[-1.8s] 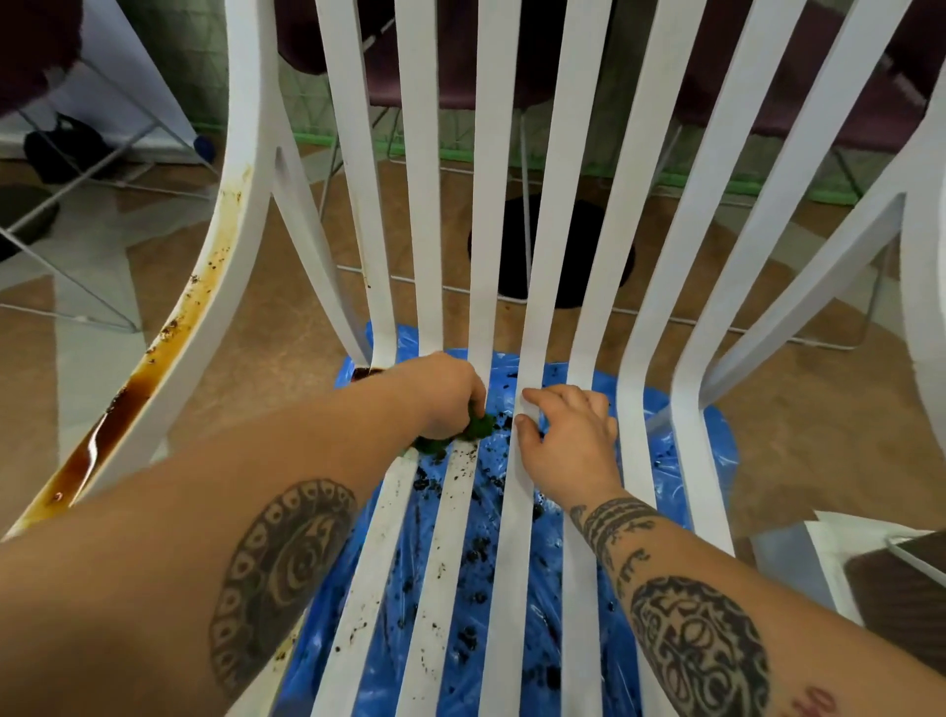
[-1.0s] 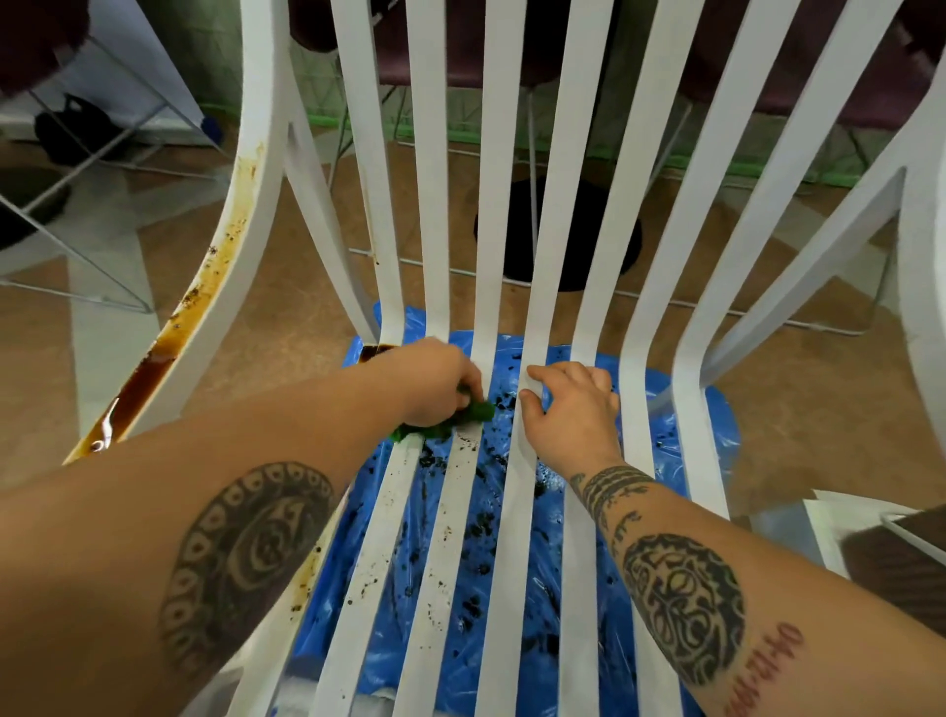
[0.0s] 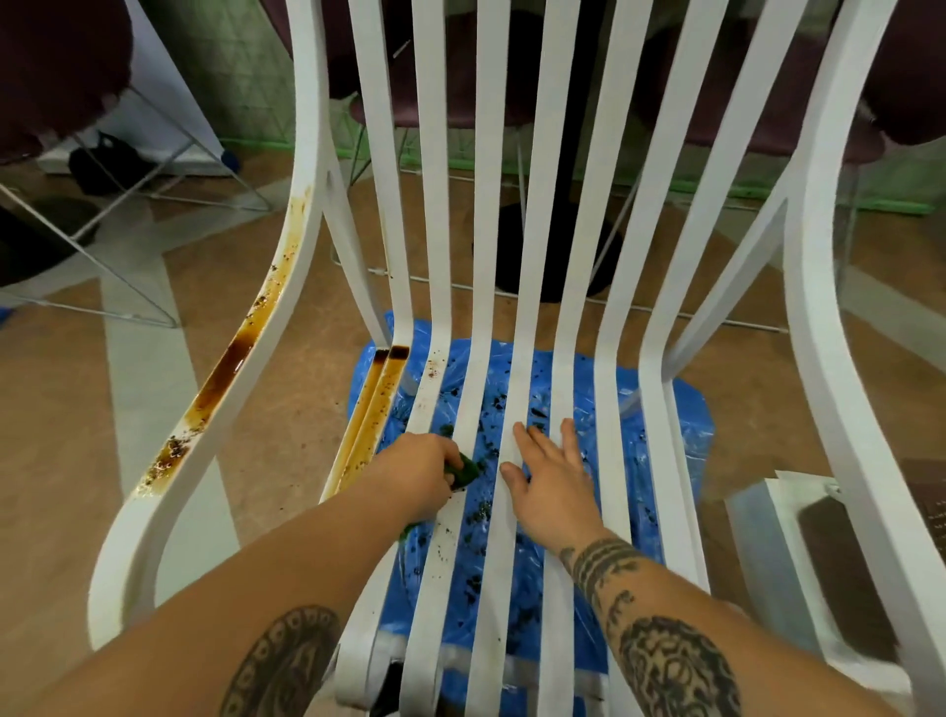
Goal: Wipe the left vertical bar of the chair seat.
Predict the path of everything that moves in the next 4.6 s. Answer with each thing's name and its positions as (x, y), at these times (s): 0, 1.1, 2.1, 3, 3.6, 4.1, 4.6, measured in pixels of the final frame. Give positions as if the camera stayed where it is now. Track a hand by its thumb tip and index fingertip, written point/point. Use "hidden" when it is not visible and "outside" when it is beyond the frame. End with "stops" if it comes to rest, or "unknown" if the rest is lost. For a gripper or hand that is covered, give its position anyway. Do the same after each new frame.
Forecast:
green cleaning cloth: (458, 472) (448, 447) (450, 523) outside (492, 603) (487, 623) (452, 488)
left hand: (444, 468)/(459, 455) (454, 407)/(476, 403) (425, 532)/(450, 504) (443, 678)/(466, 647) (364, 636)/(384, 632) (353, 587)/(353, 597) (350, 610)/(354, 603)
right hand: (506, 458)/(519, 419) (506, 453)/(520, 418) (514, 545)/(514, 481) (534, 662)/(514, 628) (493, 614)/(494, 561) (467, 602)/(453, 580) (454, 489)/(453, 472)

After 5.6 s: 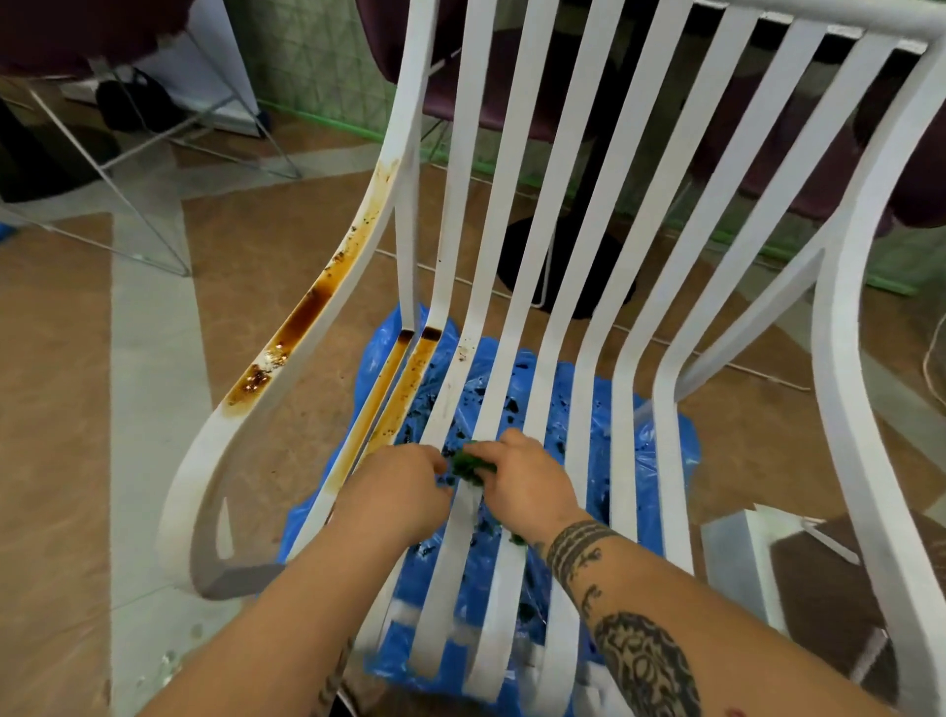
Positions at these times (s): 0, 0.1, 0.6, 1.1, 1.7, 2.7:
green cleaning cloth: (473, 467) (479, 433) (499, 361) (498, 513) (466, 496) (464, 401)
left hand: (446, 481)/(445, 456) (452, 453)/(447, 430) (461, 408)/(455, 406) (452, 419)/(456, 416) (427, 441)/(422, 466) (391, 357)/(386, 350)
right hand: (482, 463)/(463, 440) (491, 429)/(475, 408) (514, 363)/(503, 345) (479, 474)/(475, 491) (509, 422)/(434, 440) (493, 361)/(465, 362)

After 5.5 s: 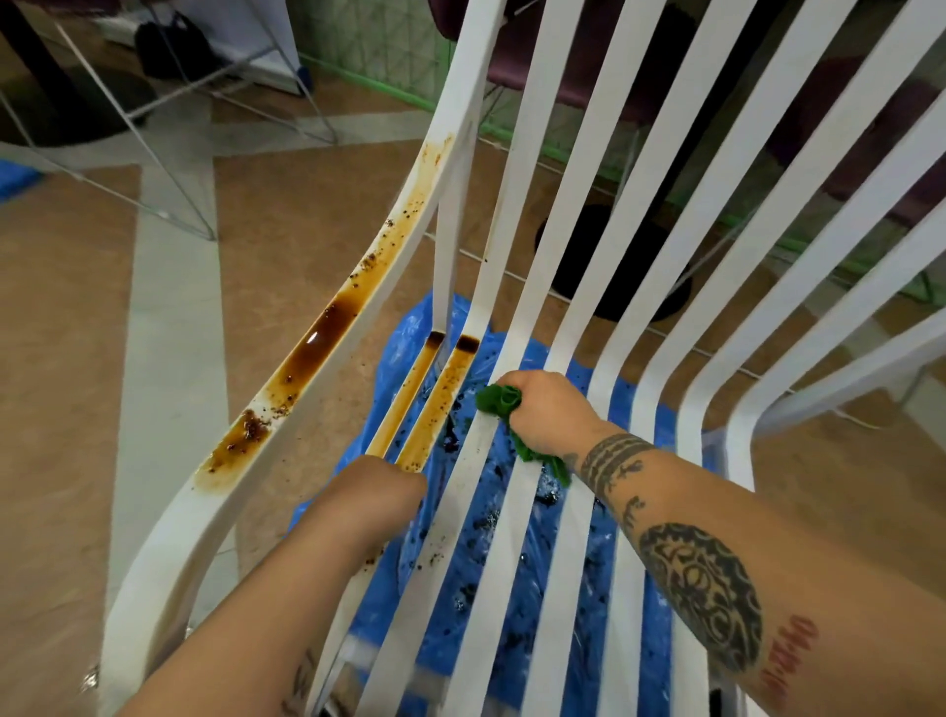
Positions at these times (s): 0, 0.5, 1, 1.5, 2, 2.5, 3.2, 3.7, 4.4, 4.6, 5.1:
green cleaning cloth: (510, 417) (488, 436) (485, 447) (472, 490) (469, 506) (454, 539) (425, 603) (413, 629) (458, 479) (418, 589) (420, 600)
left hand: (409, 487)/(390, 493) (430, 460)/(409, 502) (461, 552)/(392, 458) (439, 628)/(387, 463) (439, 624)/(386, 464) (440, 624)/(387, 464) (413, 667)/(338, 581) (412, 675)/(345, 603) (411, 657)/(337, 580) (408, 663)/(340, 592) (406, 677)/(334, 605)
right hand: (525, 409)/(496, 388) (512, 443)/(477, 411) (509, 456)/(477, 428) (494, 496)/(462, 471) (493, 520)/(460, 487) (486, 554)/(448, 514) (461, 613)/(420, 583) (449, 650)/(418, 623) (475, 484)/(465, 480) (438, 607)/(413, 575) (451, 618)/(415, 572)

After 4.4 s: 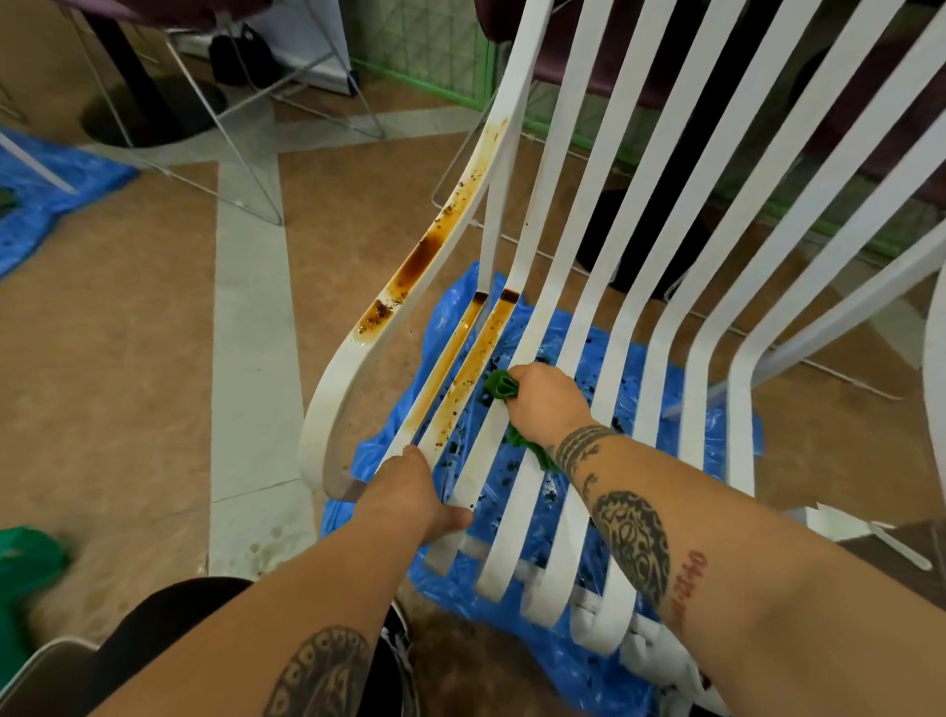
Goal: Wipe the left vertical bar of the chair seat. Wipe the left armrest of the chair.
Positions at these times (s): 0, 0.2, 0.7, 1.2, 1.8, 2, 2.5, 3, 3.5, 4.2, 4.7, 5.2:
green cleaning cloth: (504, 392) (475, 464) (477, 472) (468, 509) (531, 368) (542, 328) (513, 385) (506, 548) (589, 475) (599, 447) (544, 279) (559, 87)
left hand: (471, 509)/(413, 461) (469, 511)/(416, 467) (469, 514)/(413, 474) (440, 447)/(436, 468) (498, 468)/(422, 417) (485, 474)/(424, 428) (489, 472)/(427, 419) (465, 432)/(468, 418) (599, 416)/(595, 424) (642, 410)/(624, 393) (536, 217)/(514, 229) (563, 93)/(549, 66)
right hand: (518, 395)/(509, 394) (491, 475)/(471, 455) (500, 483)/(472, 454) (488, 519)/(464, 498) (545, 375)/(526, 357) (558, 333)/(549, 327) (534, 399)/(514, 380) (487, 492)/(487, 512) (637, 411)/(613, 411) (654, 345)/(633, 341) (624, 281)/(622, 281) (632, 135)/(649, 116)

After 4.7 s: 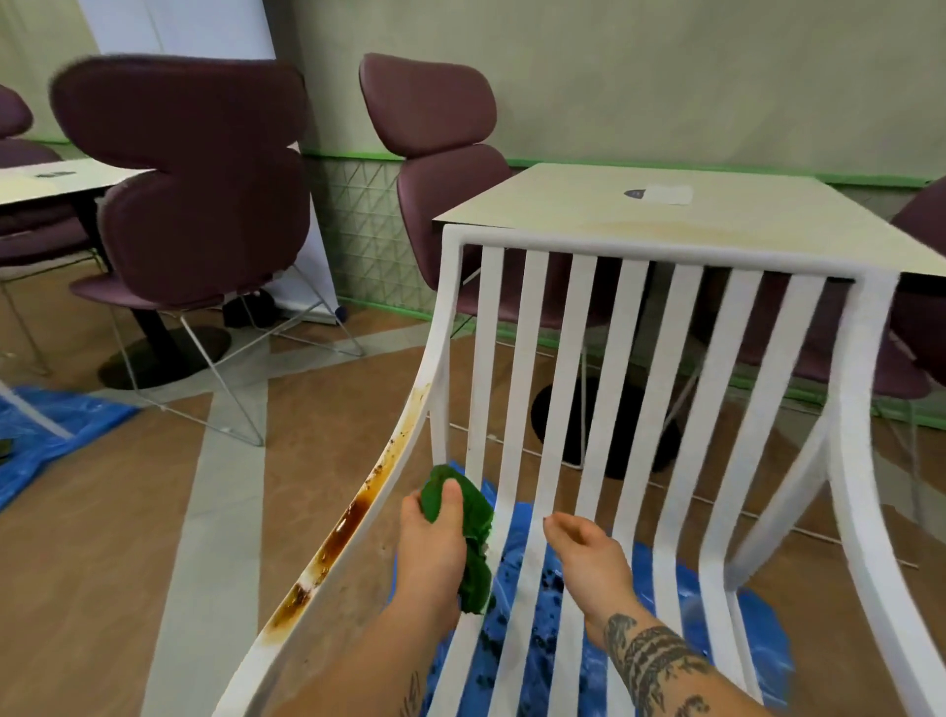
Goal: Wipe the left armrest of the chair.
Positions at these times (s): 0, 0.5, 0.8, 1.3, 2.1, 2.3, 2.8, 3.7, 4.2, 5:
green cleaning cloth: (467, 529) (470, 353) (474, 354) (467, 427) (472, 447) (467, 494) (468, 490) (435, 594) (461, 585) (556, 406)
left hand: (451, 475)/(437, 481) (473, 358)/(461, 339) (479, 360)/(462, 339) (467, 428)/(454, 415) (476, 443)/(458, 418) (472, 483)/(468, 470) (454, 469)/(448, 473) (423, 553)/(432, 551) (439, 542)/(436, 531) (471, 525)/(477, 513)
right hand: (547, 517)/(552, 510) (533, 384)/(547, 365) (527, 365)/(524, 355) (528, 367)/(519, 369) (535, 437)/(536, 434) (535, 440)/(537, 434) (512, 470)/(509, 461) (443, 539)/(452, 563) (461, 535)/(453, 539) (546, 403)/(557, 391)

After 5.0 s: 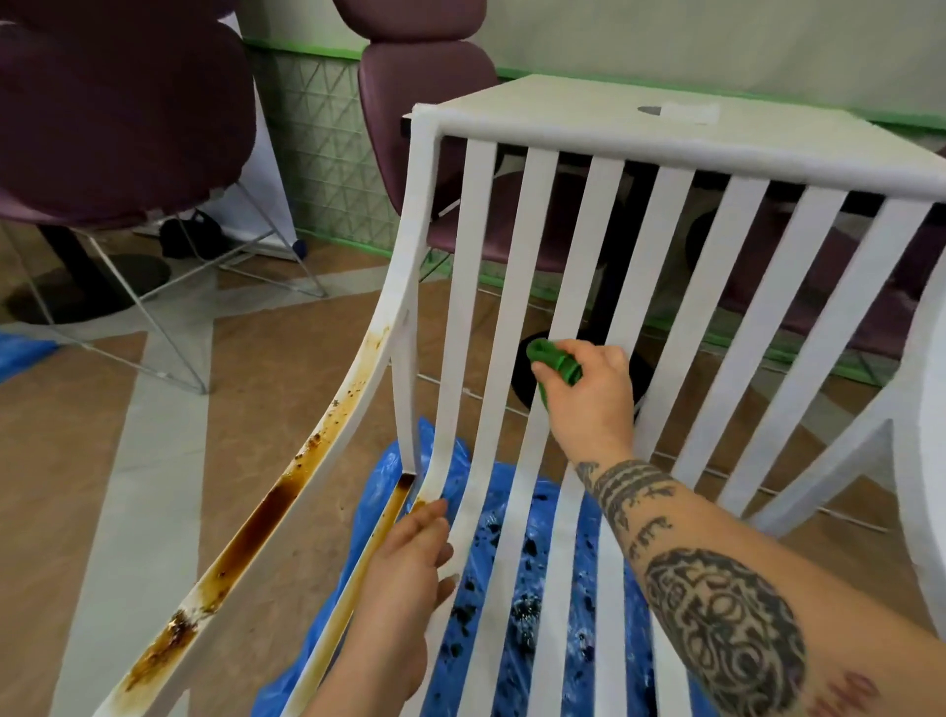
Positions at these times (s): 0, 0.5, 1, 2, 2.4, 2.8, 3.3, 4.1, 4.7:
green cleaning cloth: (553, 362) (529, 505) (434, 520) (430, 533) (386, 577) (378, 589) (357, 649) outside outside
left hand: (439, 511)/(447, 495) (389, 549)/(397, 529) outside outside outside outside outside outside outside
right hand: (541, 358)/(555, 343) (518, 455)/(524, 450) (424, 497)/(434, 470) (413, 508)/(413, 480) (405, 583)/(374, 566) (404, 611)/(369, 574) (384, 665)/(347, 625) outside outside

